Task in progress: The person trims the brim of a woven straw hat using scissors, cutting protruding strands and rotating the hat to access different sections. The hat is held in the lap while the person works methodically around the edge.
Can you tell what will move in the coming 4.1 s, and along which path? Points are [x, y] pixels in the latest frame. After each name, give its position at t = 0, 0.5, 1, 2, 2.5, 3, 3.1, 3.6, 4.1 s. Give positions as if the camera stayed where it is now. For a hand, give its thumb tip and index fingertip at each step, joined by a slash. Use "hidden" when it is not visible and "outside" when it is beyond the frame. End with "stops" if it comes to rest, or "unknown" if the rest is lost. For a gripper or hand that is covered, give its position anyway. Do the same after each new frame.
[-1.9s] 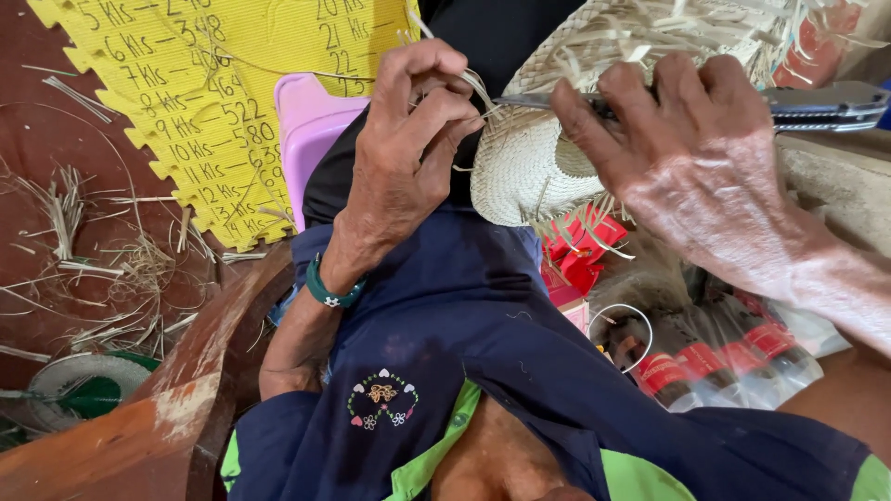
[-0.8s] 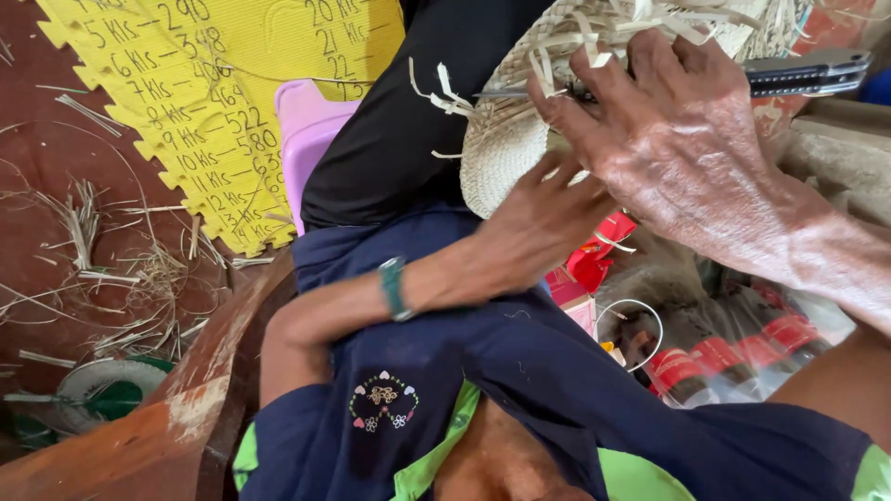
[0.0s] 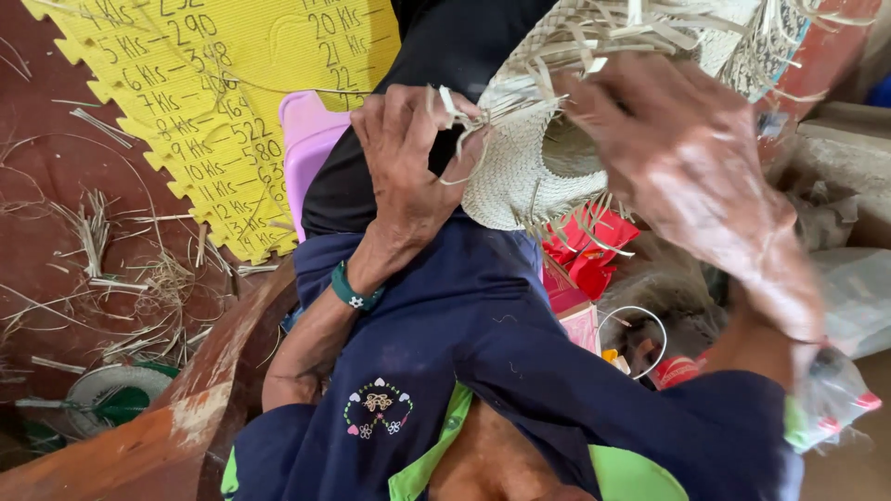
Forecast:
woven straw hat: [599, 104] [650, 95] [724, 113] [727, 221] [729, 219] [732, 219] [739, 208] [849, 213] [743, 55]
black-handled folding knife: [701, 129] [723, 150] [666, 192] [575, 183] [595, 180] [604, 188] [619, 206] [817, 417] [803, 250]
left hand: [485, 126]/[459, 120] [572, 72]/[540, 78] [696, 66]/[695, 55] [636, 59]/[616, 58] [643, 101]/[666, 72] [674, 97]/[635, 91] [670, 86]/[654, 82] [699, 87]/[690, 58] outside
right hand: [614, 110]/[571, 94] [693, 165]/[689, 141] [674, 193]/[671, 181] [595, 181]/[554, 162] [625, 169]/[569, 167] [645, 189]/[574, 188] [650, 212]/[598, 195] [865, 480]/[858, 416] [824, 224]/[831, 206]

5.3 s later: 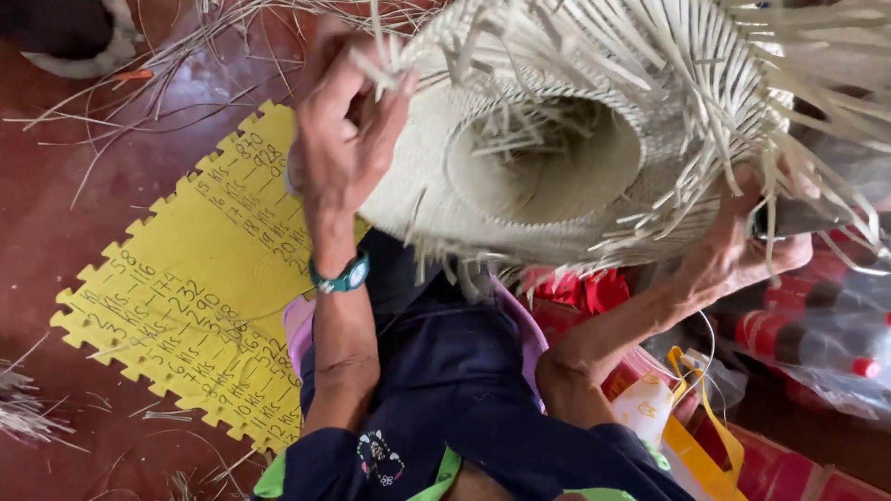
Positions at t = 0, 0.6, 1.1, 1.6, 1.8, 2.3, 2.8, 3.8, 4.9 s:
woven straw hat: [564, 132] [523, 92] [587, 127] [587, 126] [589, 123] [599, 117] [597, 117] [599, 106] [582, 162]
black-handled folding knife: [794, 216] [700, 151] [791, 207] [785, 199] [783, 195] [798, 208] [795, 200] [783, 182] [730, 243]
left hand: [404, 75]/[391, 61] [334, 56]/[335, 49] [361, 71]/[395, 29] [392, 84]/[379, 120] [387, 107]/[393, 110] [414, 90]/[400, 101] [395, 82]/[408, 78] [428, 63]/[435, 75] [355, 143]/[378, 155]
right hand: [739, 173]/[777, 157] [670, 149]/[689, 137] [746, 174]/[796, 208] [730, 173]/[762, 176] [730, 172]/[756, 173] [755, 171]/[799, 177] [759, 167]/[794, 172] [777, 174]/[771, 181] [727, 219]/[744, 234]

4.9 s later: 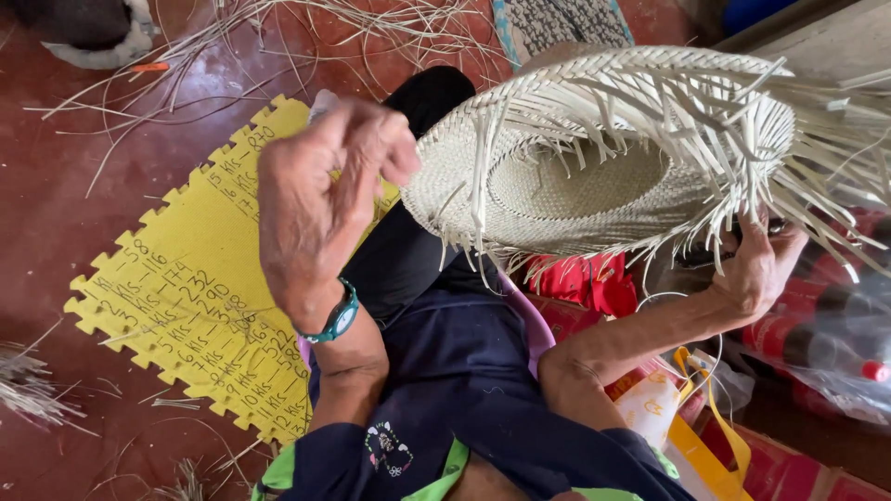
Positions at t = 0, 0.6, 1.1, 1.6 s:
black-handled folding knife: [745, 239] [741, 243] [773, 270] [837, 325]
left hand: [383, 117]/[402, 133] [500, 117]/[513, 126] [508, 109]/[512, 126] [508, 104]/[495, 126]
right hand: [743, 215]/[759, 230] [745, 220]/[740, 223] outside/[886, 266] [736, 343]/[803, 310]

